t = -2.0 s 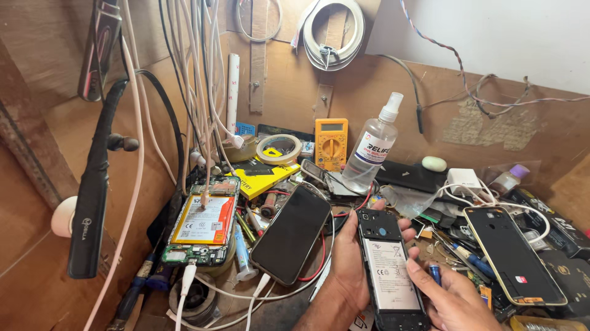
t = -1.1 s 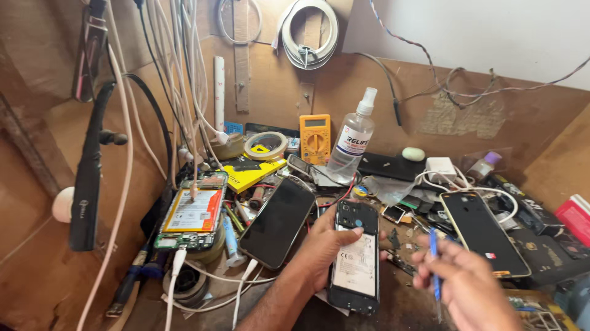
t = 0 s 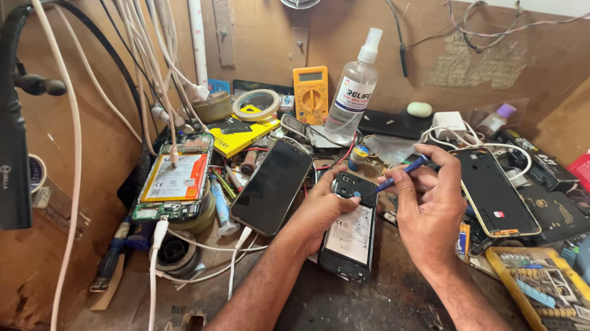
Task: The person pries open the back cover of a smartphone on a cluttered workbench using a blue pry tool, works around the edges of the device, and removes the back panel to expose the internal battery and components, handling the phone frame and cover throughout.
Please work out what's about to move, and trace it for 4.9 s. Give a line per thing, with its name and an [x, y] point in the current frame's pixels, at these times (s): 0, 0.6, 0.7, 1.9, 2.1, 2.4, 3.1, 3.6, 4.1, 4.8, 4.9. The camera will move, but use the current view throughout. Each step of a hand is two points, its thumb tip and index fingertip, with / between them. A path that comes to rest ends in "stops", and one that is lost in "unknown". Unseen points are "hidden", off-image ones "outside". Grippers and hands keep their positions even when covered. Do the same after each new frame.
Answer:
blue precision screwdriver: [396, 177] [392, 175] [393, 175] [393, 174] [394, 176] [394, 176] [411, 178] [406, 183] stops
right hand: [397, 171]/[418, 147] [383, 180]/[407, 141] [385, 181]/[409, 143] [394, 172]/[412, 139] [394, 171]/[409, 138] [388, 174]/[414, 136] [403, 182]/[437, 146] [399, 186]/[435, 149] [398, 185]/[433, 151] [394, 183]/[428, 148] [395, 183]/[425, 145]

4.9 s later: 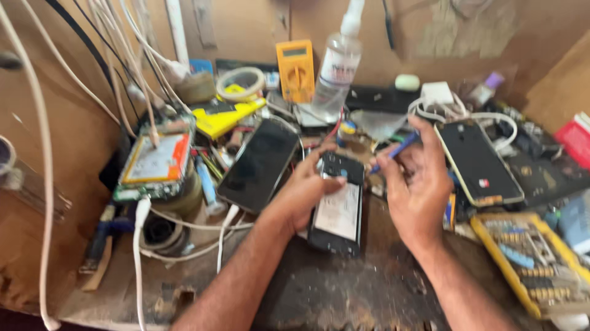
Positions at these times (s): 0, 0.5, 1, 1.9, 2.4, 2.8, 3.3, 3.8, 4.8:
left hand: [344, 181]/[339, 147] [342, 183]/[337, 148] [340, 188]/[335, 151] [340, 190]/[336, 153] [339, 192]/[335, 154] [340, 191]/[334, 155] [340, 191]/[335, 155] [339, 191]/[334, 154] [343, 189]/[343, 165]
right hand: [382, 158]/[410, 118] [369, 161]/[401, 119] [367, 167]/[403, 125] [372, 170]/[403, 129] [365, 172]/[403, 126] [372, 175]/[402, 131] [370, 171]/[402, 130] [377, 168]/[404, 128] [389, 163]/[431, 120]

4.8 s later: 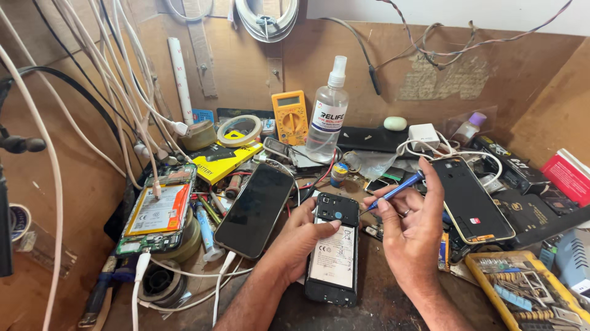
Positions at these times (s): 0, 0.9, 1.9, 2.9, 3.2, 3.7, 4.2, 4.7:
black smartphone with exposed white battery: [334, 248] [336, 250] [339, 252] [342, 251] stops
blue precision screwdriver: [389, 196] [370, 194] [360, 194] [364, 191] [367, 190] [359, 189] [356, 189] [353, 191]
left hand: [340, 226]/[340, 202] [342, 228]/[345, 204] [345, 229]/[346, 205] [349, 228]/[350, 208] [349, 226]/[350, 205] [351, 224]/[350, 200] [350, 225]/[350, 202] [349, 227]/[345, 198]
right hand: [383, 201]/[419, 160] [359, 202]/[390, 165] [348, 202]/[369, 161] [362, 189]/[380, 152] [359, 193]/[387, 152] [351, 194]/[377, 158] [343, 196]/[368, 162] [338, 202]/[362, 162]

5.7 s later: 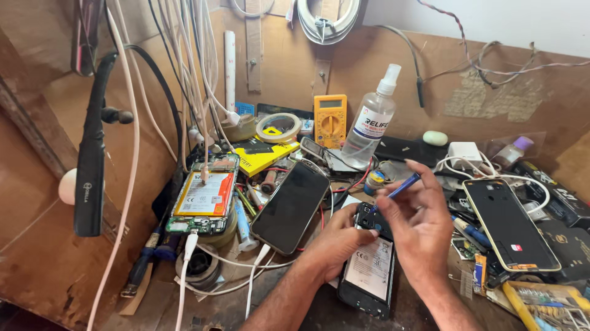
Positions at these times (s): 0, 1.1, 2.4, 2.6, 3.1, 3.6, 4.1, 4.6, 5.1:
blue precision screwdriver: [394, 194] [390, 192] [410, 192] [406, 188] [403, 187] [395, 186] stops
left hand: [377, 235]/[379, 215] [376, 235]/[377, 215] [366, 218]/[378, 214] stops
right hand: [380, 199]/[408, 163] [379, 192]/[401, 162] [406, 194]/[444, 162] [400, 191]/[440, 159] [397, 191]/[432, 159] [386, 189]/[417, 157] [375, 192]/[409, 153] [381, 195]/[408, 156] [385, 191]/[412, 156]

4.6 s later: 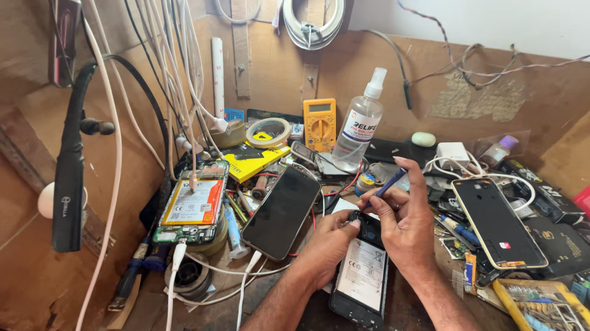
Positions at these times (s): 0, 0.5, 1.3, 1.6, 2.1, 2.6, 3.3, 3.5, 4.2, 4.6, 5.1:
black smartphone with exposed white battery: [362, 268] [360, 268] [359, 270] [359, 268] [359, 268] [353, 261] [352, 261] [353, 260] [352, 262] [352, 250] [354, 250]
blue precision screwdriver: [382, 190] [384, 187] [385, 186] [384, 187] [399, 187] [410, 195] [409, 196] [408, 195] [394, 196] [401, 186] [404, 185]
left hand: [359, 222]/[369, 217] [359, 222]/[368, 218] [369, 239]/[369, 219] [368, 240]/[370, 221] [367, 238]/[368, 219] [355, 231]/[360, 212] [355, 229]/[359, 212] [356, 228]/[360, 211] [357, 228]/[361, 213] [355, 223]/[361, 212] [359, 219]/[363, 208]
right hand: [372, 197]/[398, 158] [376, 194]/[402, 158] [376, 187]/[400, 157] [372, 189]/[399, 154] [393, 190]/[432, 154] [403, 197]/[441, 162] [404, 197]/[437, 167] [402, 196]/[434, 165] [385, 199]/[410, 161] [390, 186]/[419, 154] [400, 192]/[422, 159]

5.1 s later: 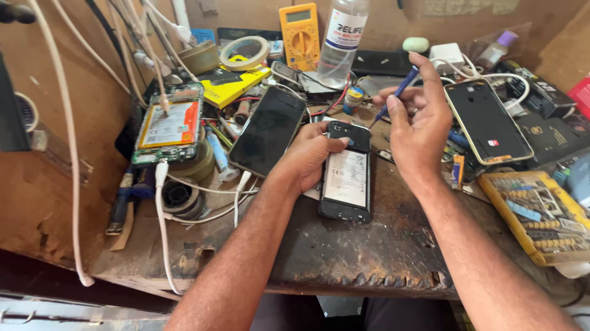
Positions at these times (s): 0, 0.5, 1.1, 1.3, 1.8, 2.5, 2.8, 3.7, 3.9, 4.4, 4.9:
black smartphone with exposed white battery: [347, 172] [347, 171] [349, 168] [348, 165] [348, 160] [347, 157] [346, 161] [344, 171] stops
blue precision screwdriver: [394, 97] [393, 99] [385, 89] [387, 90] [388, 84] [388, 82] [396, 79] [385, 98] [384, 93] [394, 102] [412, 107]
left hand: [349, 142]/[353, 131] [348, 141]/[351, 129] [348, 136]/[351, 125] [348, 134]/[351, 125] [348, 129]/[351, 120] [346, 127]/[350, 119] [345, 132]/[348, 121] [343, 138]/[347, 130] stops
right hand: [389, 105]/[413, 64] [387, 90]/[408, 61] [387, 89]/[401, 50] [381, 79]/[397, 47] [385, 77]/[406, 42] [381, 81]/[406, 50] [386, 85]/[410, 49] [383, 92]/[405, 54] [374, 98]/[403, 55] [387, 109]/[421, 64] [409, 106]/[447, 71]

